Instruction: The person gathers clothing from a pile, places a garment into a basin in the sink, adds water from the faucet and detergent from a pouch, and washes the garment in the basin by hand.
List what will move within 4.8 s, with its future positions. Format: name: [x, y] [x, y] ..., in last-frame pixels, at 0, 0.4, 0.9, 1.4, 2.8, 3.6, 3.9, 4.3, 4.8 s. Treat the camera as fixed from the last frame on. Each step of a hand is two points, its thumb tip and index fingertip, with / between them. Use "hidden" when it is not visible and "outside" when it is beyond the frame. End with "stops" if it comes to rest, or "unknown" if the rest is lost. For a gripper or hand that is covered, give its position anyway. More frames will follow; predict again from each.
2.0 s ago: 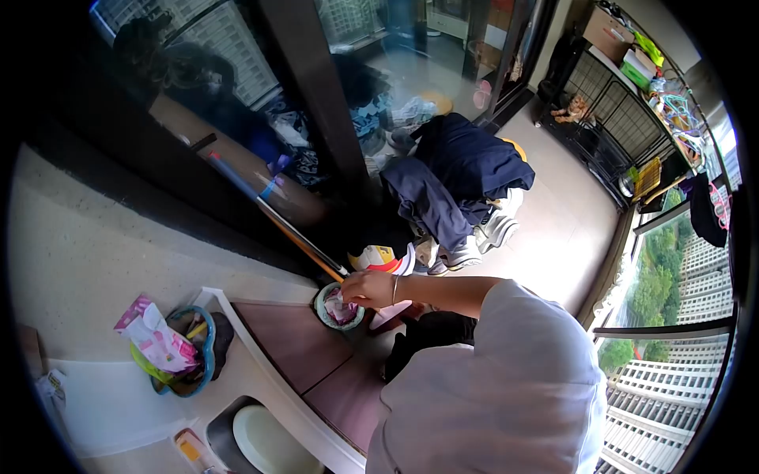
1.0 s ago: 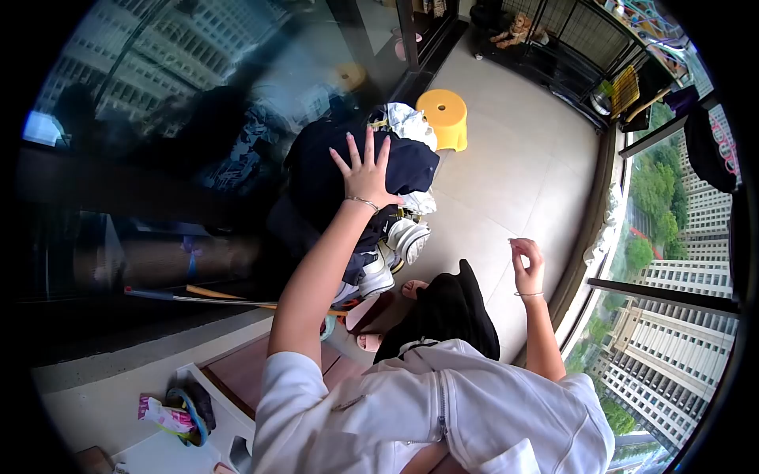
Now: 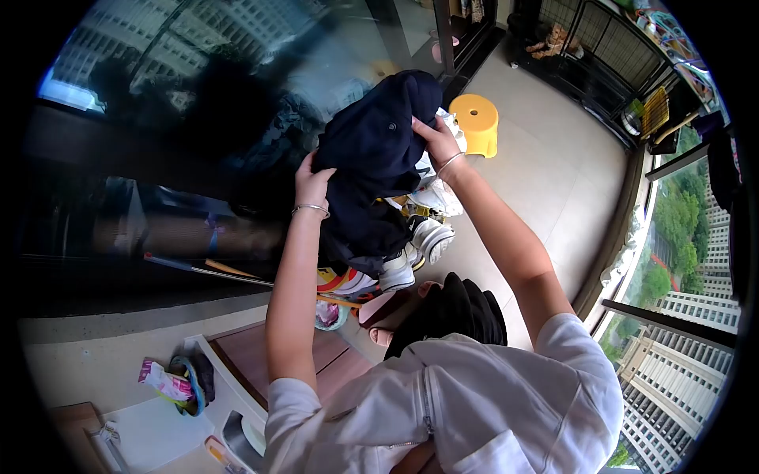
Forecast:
gray garment with black waistband: [353, 255] [353, 255] [353, 255] [353, 255] [353, 255] [353, 255] [351, 248] [356, 254] [249, 229]
dark navy garment: [374, 130] [317, 124] [329, 168] [285, 184] [293, 245] [337, 178] [339, 184] hidden hidden
black garment with white logo: [368, 213] [368, 213] [385, 183] [373, 181] [340, 174] [408, 93] [396, 109] [353, 178] [323, 158]
left hand: [335, 167]/[326, 148] [338, 173]/[328, 160] [301, 193]/[310, 186] [243, 205]/[246, 196] [256, 249]/[254, 244] [331, 178]/[326, 184] [342, 239]/[331, 222] [336, 235]/[320, 231] [208, 231]/[199, 234]
right hand: [410, 117]/[411, 109] [267, 101]/[270, 88] [384, 174]/[412, 150] [407, 181]/[420, 173] [371, 135]/[364, 118] [468, 78]/[458, 66] [456, 97]/[437, 91] [378, 120]/[378, 124] [330, 148]/[334, 129]

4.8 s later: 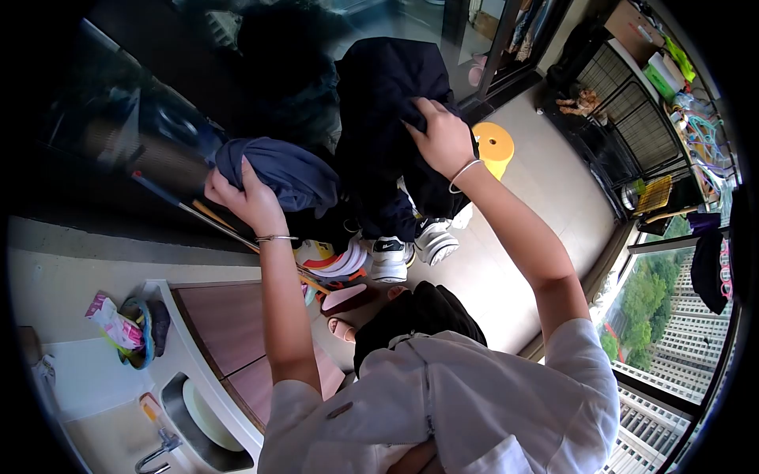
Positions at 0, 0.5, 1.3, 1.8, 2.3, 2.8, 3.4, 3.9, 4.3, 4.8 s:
gray garment with black waistband: [280, 175] [256, 237] [366, 264] [298, 305] [226, 419] outside outside outside outside outside
black garment with white logo: [397, 130] [393, 157] [392, 133] [395, 160] [399, 131] stops
left hand: [239, 160]/[224, 160] [197, 207]/[182, 206] [370, 242]/[370, 223] [250, 300]/[238, 285] [178, 460]/[173, 446] outside outside outside outside outside
right hand: [405, 124]/[413, 108] [392, 112]/[392, 111] [411, 61]/[407, 61] [388, 172]/[395, 139] [264, 366]/[244, 356] [145, 465]/[146, 464] outside outside outside outside

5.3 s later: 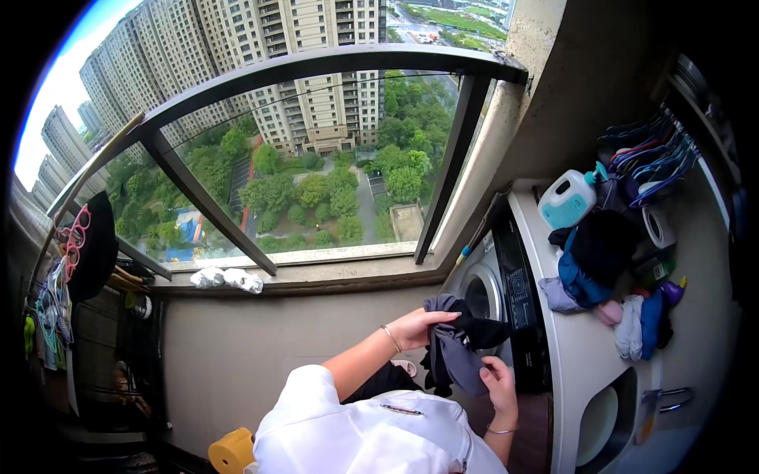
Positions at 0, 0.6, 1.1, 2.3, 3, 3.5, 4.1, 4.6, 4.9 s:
gray garment with black waistband: [458, 346] [471, 352] [473, 360] [458, 339] [372, 335] [393, 320] [400, 328] [393, 319] [377, 307]
left hand: [453, 315]/[463, 315] [459, 332]/[455, 329] [403, 292]/[399, 276] [468, 312]/[481, 293] [366, 297]/[367, 278] [419, 311]/[422, 286] [403, 293]/[402, 274] [390, 273]/[391, 249] [332, 243]/[330, 230]
right hand: [479, 371]/[479, 361] [519, 373]/[529, 356] [556, 369]/[556, 377] [471, 361]/[482, 354] [416, 329]/[438, 296] [430, 324]/[432, 308] [413, 348]/[423, 334] [403, 372]/[402, 360] [431, 342]/[437, 336]

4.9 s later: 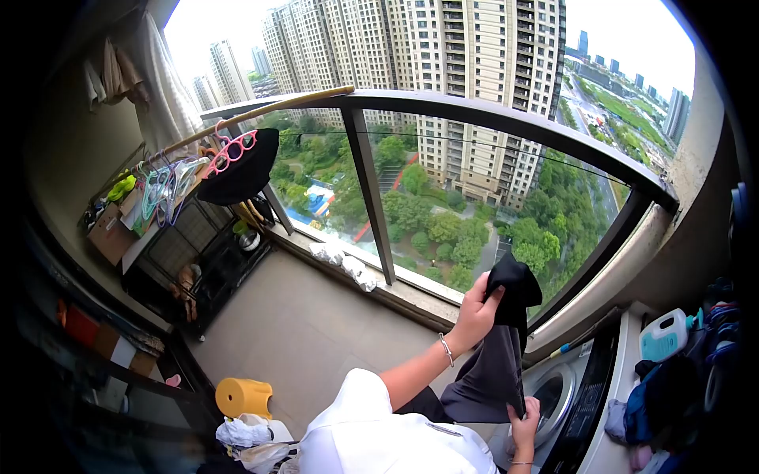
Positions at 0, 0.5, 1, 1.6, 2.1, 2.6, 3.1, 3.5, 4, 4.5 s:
gray garment with black waistband: [496, 355] [527, 359] [563, 383] [537, 395] [502, 353] [491, 357] [521, 408] [537, 428] [534, 423] [527, 398]
left hand: [501, 288]/[503, 277] [504, 258]/[511, 249] [557, 275]/[563, 266] [597, 366]/[607, 353] [533, 283]/[539, 267] [501, 312]/[498, 272] [551, 381]/[549, 385] [570, 432]/[573, 428] [560, 408]/[563, 399] [551, 422]/[544, 422]
right hand: [509, 407]/[516, 405] [553, 418]/[566, 411] [557, 462]/[580, 446] [490, 423]/[489, 420] [482, 411]/[478, 403] [538, 382]/[544, 389] [568, 392]/[566, 396] [537, 423]/[532, 412] [546, 424]/[549, 411] [540, 450]/[573, 439]

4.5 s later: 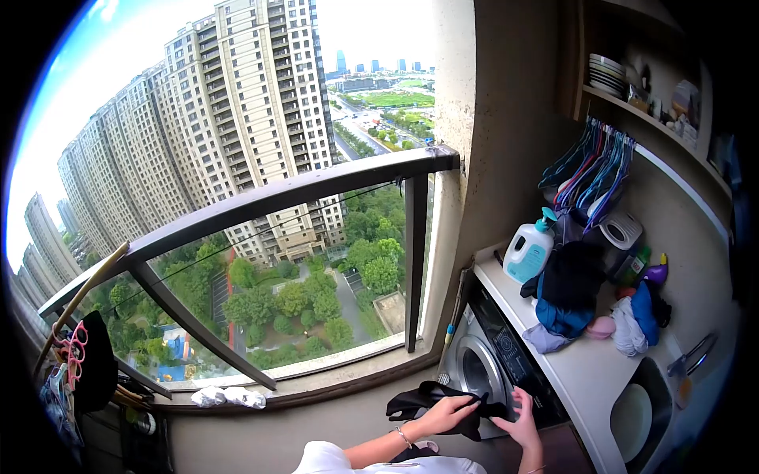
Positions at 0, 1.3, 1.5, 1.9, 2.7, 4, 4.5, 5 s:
gray garment with black waistband: [436, 408] [457, 397] [494, 385] [562, 402] hidden hidden [609, 433] [616, 428]
left hand: [476, 405]/[472, 408] [408, 397]/[412, 385] [415, 373]/[428, 361] [528, 349]/[529, 349] unknown
right hand: [496, 422]/[515, 391] [559, 375]/[558, 356] [581, 400]/[581, 383] [569, 463]/[579, 451] unknown

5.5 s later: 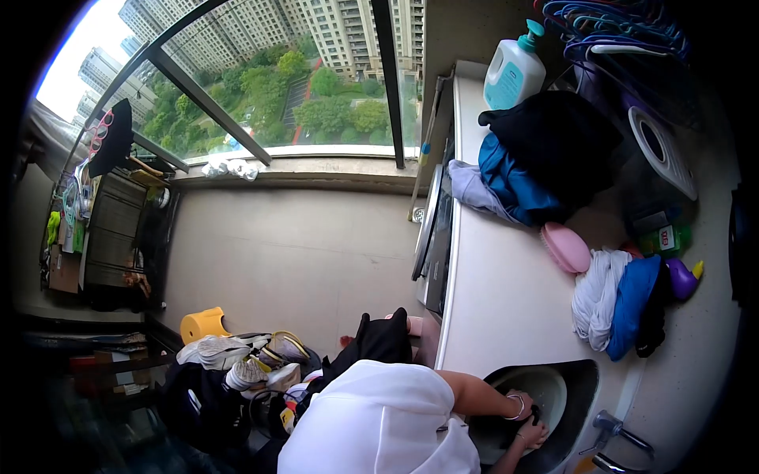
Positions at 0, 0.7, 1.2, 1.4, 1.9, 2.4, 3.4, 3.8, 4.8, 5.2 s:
gray garment with black waistband: [510, 423] [513, 412] [514, 427] [519, 416] [531, 439] outside [520, 406] [528, 407] [523, 412] [520, 406]
left hand: [526, 412]/[522, 408] [509, 414]/[510, 409] [513, 420]/[516, 413] [507, 410]/[514, 409] [535, 429]/[546, 428] outside [518, 392]/[508, 400] [527, 394]/[534, 406] [536, 395]/[535, 406] [527, 396]/[525, 404]
right hand: [532, 415]/[539, 419] [543, 400]/[539, 403] [527, 426]/[529, 428] [498, 423]/[509, 420] [528, 448]/[532, 447] [526, 433]/[544, 439] [531, 408]/[540, 416] [532, 412]/[552, 417] [506, 415]/[525, 415] [528, 415]/[543, 419]

